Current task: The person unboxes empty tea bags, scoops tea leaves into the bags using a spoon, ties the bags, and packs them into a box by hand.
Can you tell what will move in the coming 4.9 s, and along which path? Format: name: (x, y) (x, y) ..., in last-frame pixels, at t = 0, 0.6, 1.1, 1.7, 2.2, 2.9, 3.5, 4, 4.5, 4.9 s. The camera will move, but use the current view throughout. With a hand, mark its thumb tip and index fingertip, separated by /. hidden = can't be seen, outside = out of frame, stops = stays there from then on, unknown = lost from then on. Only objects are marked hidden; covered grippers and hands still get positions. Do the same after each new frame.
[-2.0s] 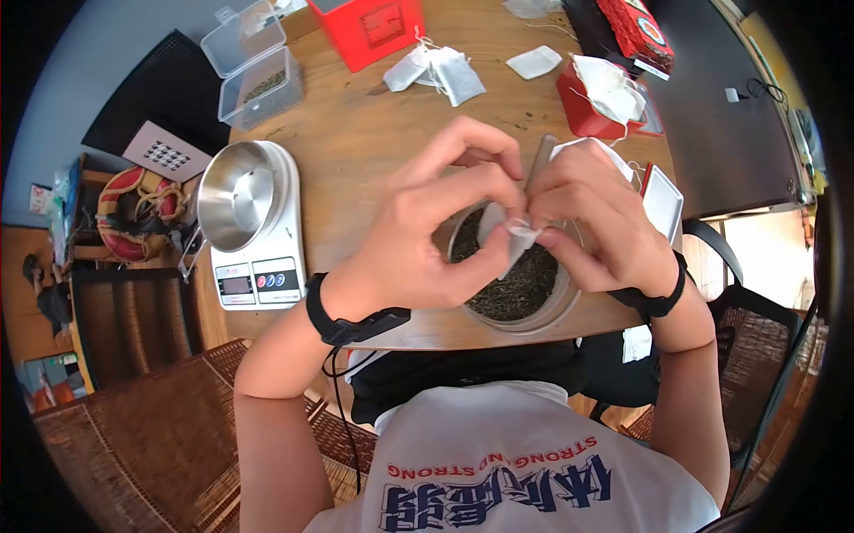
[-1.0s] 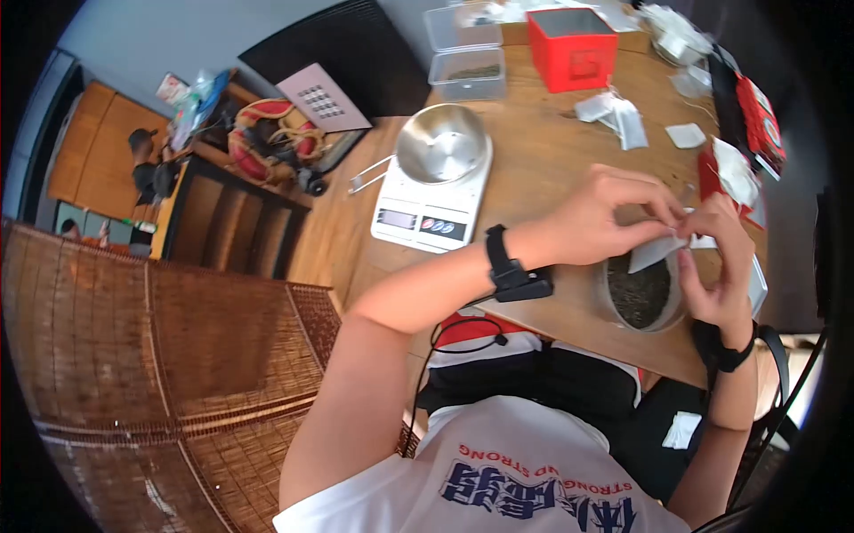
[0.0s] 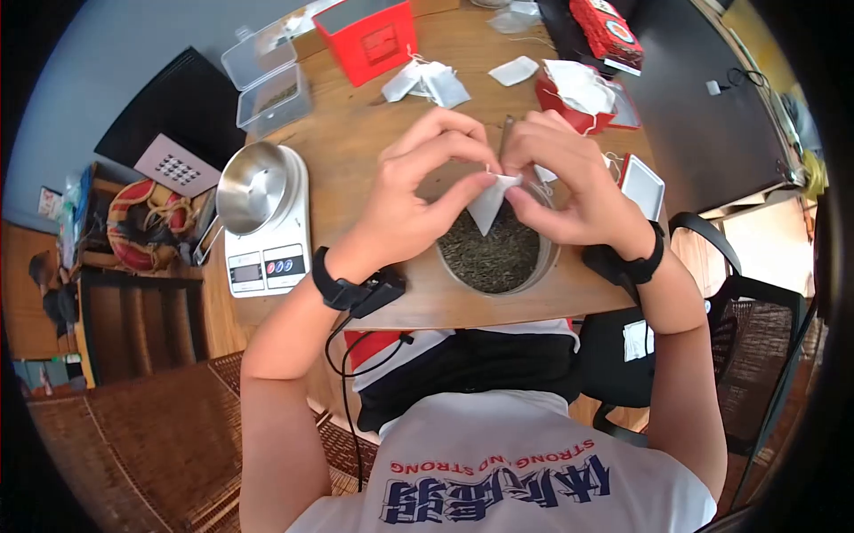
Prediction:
white drawstring tea bag: (490, 200) (504, 190) (499, 186) (491, 200) (502, 214) (502, 189) (514, 167) (540, 153) (538, 214) (548, 210)
left hand: (487, 179)/(489, 170) (483, 183)/(488, 172) (481, 186)/(495, 154) (465, 153)/(464, 153) (476, 202)/(485, 185) (474, 188)/(477, 179) (480, 171)/(474, 159) (490, 191)/(481, 186) (437, 144)/(444, 188) (433, 142)/(442, 193)
right hand: (519, 195)/(517, 175) (529, 182)/(528, 168) (524, 183)/(519, 177) (523, 199)/(518, 191) (520, 191)/(517, 185) (519, 207)/(527, 175) (508, 197)/(513, 153) (549, 143)/(535, 131) (544, 214)/(541, 193) (547, 209)/(548, 188)

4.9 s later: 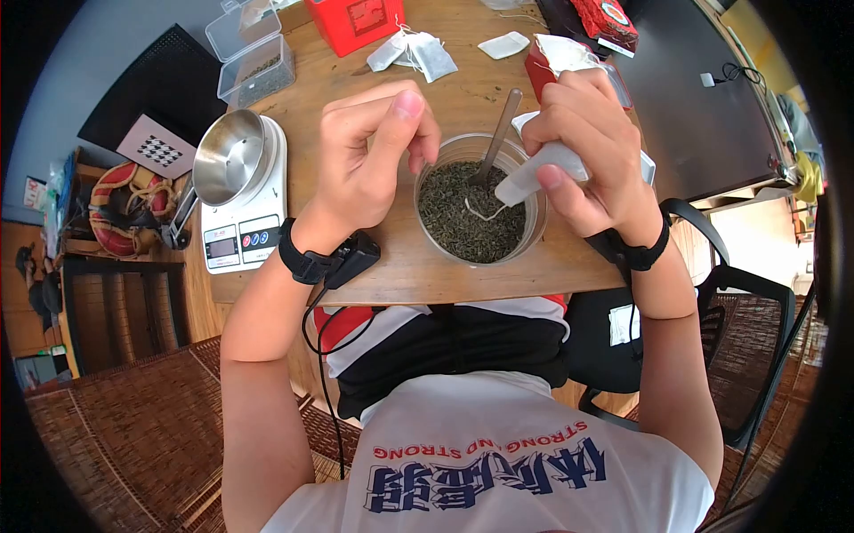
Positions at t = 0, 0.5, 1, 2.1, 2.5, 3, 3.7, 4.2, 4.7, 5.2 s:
white drawstring tea bag: (538, 173) (533, 175) (519, 155) (478, 179) (482, 186) (484, 190) (508, 135) (532, 162) (532, 167) (516, 158)
right hand: (536, 173)/(538, 150) (529, 181)/(530, 151) (525, 124)/(524, 122) (510, 183)/(483, 172) (513, 188)/(499, 179) (509, 207)/(493, 179) (522, 149)/(498, 109) (526, 141)/(530, 133) (527, 153)/(537, 147) (509, 145)/(506, 135)

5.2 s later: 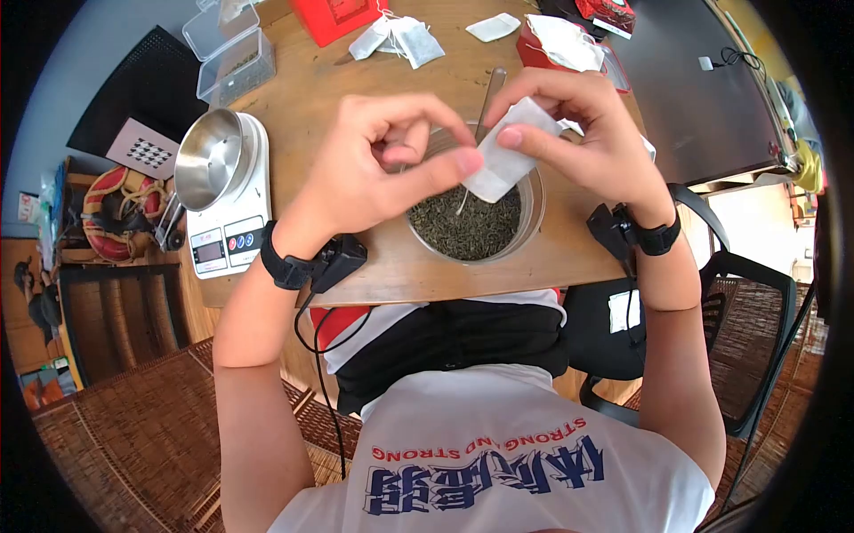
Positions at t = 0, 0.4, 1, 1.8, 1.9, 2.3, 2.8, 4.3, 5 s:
white drawstring tea bag: (510, 149) (491, 134) outside (566, 29) (561, 33) (564, 32) (562, 31) hidden hidden
white drawstring tea bag: (418, 43) (418, 43) (418, 43) (418, 43) (418, 43) (418, 43) (418, 43) (480, 198) (480, 202)
left hand: (457, 151)/(453, 158) (456, 149)/(444, 153) (454, 147)/(450, 162) (414, 82)/(419, 116) (393, 67)/(404, 82) (399, 91)/(417, 64) (422, 74)/(419, 60) (444, 186)/(451, 158) (454, 183)/(462, 165)
right hand: (501, 135)/(498, 125) (494, 143)/(491, 132) (593, 15)/(596, 11) (595, 45)/(589, 32) (596, 53)/(582, 36) (610, 60)/(589, 34) (604, 58)/(576, 20) (497, 172)/(497, 159) (518, 180)/(511, 173)

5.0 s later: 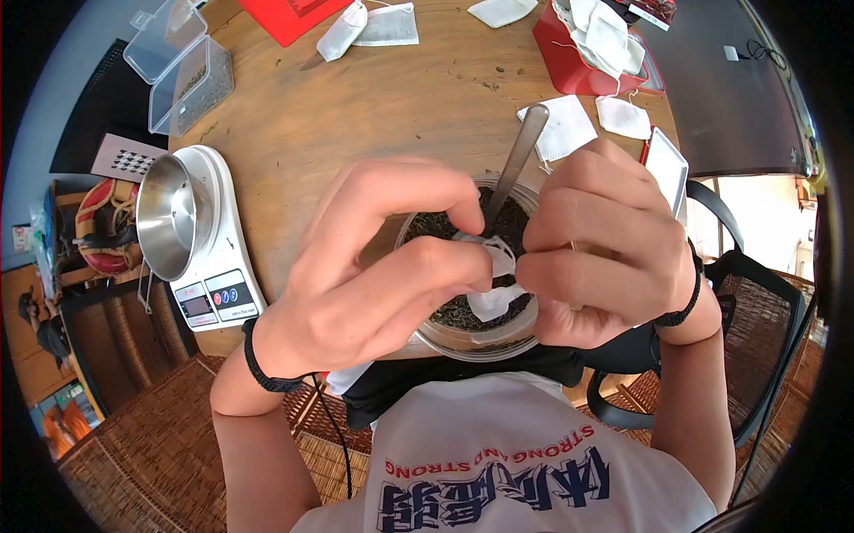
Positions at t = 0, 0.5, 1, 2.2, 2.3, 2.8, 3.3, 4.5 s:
white drawstring tea bag: (491, 280) (503, 275) (483, 283) (517, 278) (515, 274) (561, 270) (571, 289) (598, 269)
left hand: (459, 273)/(471, 266) (471, 305)/(492, 276) (471, 305)/(488, 287) (465, 318)/(459, 288) (458, 309)/(452, 285) (459, 323)/(434, 292) (407, 424)/(419, 293) (415, 320)/(422, 290)
right hand: (543, 271)/(536, 270) (537, 259)/(536, 261) (519, 323)/(526, 291) (505, 326)/(517, 273) (509, 316)/(513, 268) (541, 361)/(538, 247) (552, 322)/(571, 240) (593, 297)/(595, 224)

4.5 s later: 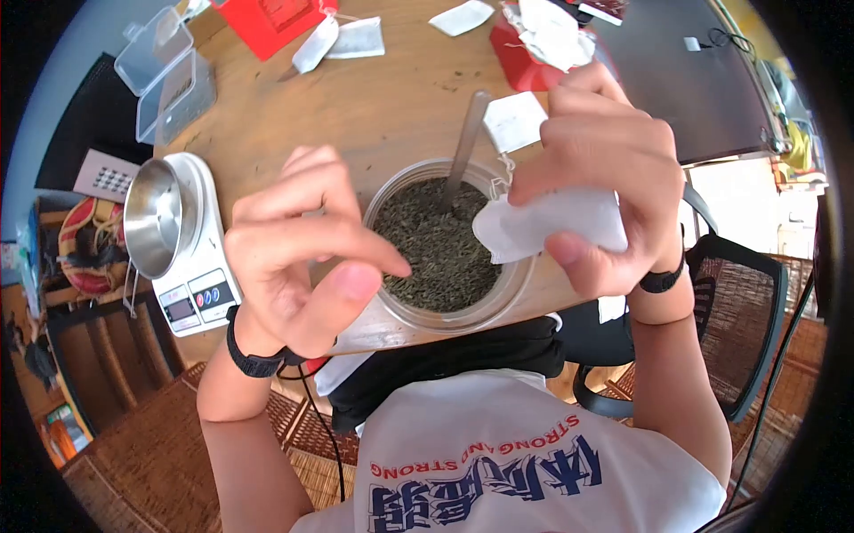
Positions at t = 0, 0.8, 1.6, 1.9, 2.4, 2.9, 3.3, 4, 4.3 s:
white drawstring tea bag: (550, 224) (583, 53) (548, 25) (563, 31) (573, 37) hidden hidden hidden hidden
white drawstring tea bag: (315, 45) (315, 45) (315, 45) (315, 45) (321, 39) outside (522, 221) (448, 249) (445, 254)
left hand: (381, 277)/(389, 257) (367, 231)/(394, 239) (368, 178)/(383, 185) (354, 148)/(346, 106) (367, 79)/(325, 65) (377, 71)/(370, 28) (439, 269)/(467, 236) (422, 272)/(436, 257) (434, 283)/(448, 259)
right hand: (545, 244)/(543, 186) (571, 43)/(576, 30) (548, 45)/(552, 39) (560, 45)/(559, 29) (560, 52)/(560, 30) (574, 76)/(580, 57) (526, 184)/(554, 157) (494, 259)/(489, 248) (487, 255)/(482, 252)

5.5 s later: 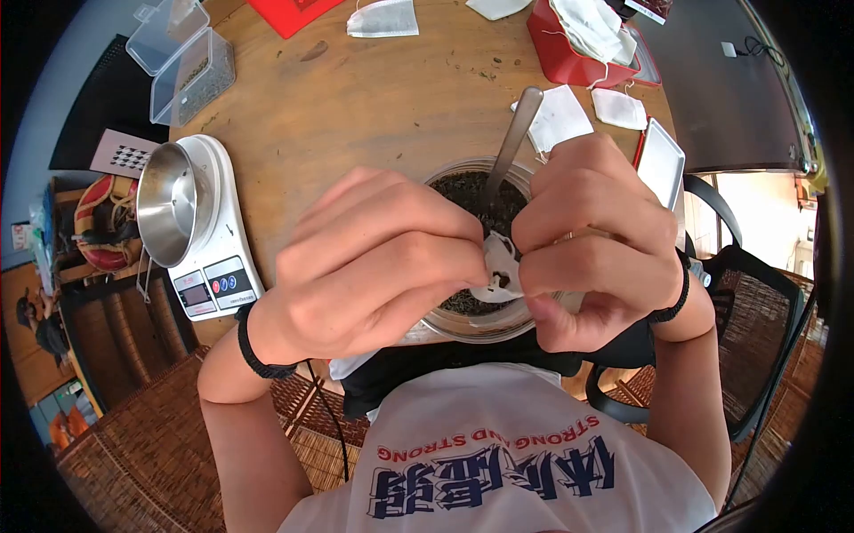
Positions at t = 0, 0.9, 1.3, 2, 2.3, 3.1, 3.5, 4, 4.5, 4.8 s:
white drawstring tea bag: (498, 270) (557, 256) (484, 239) (508, 290) (467, 310) (499, 269) (487, 288) (515, 305) (566, 281) (551, 272)
left hand: (467, 270)/(467, 261) (476, 273)/(469, 230) (369, 213)/(354, 175) (418, 253)/(408, 230) (449, 279)/(433, 250) (446, 270)/(442, 246) (463, 298)/(474, 260) (449, 290)/(481, 289) (445, 301)/(455, 271) (458, 336)/(433, 271)
right hand: (524, 289)/(532, 274) (532, 255)/(514, 235) (551, 265)/(528, 237) (504, 294)/(493, 275) (507, 280)/(500, 267) (544, 264)/(552, 240) (527, 269)/(526, 255) (507, 326)/(535, 274) (577, 316)/(569, 215) (544, 257)/(556, 224)

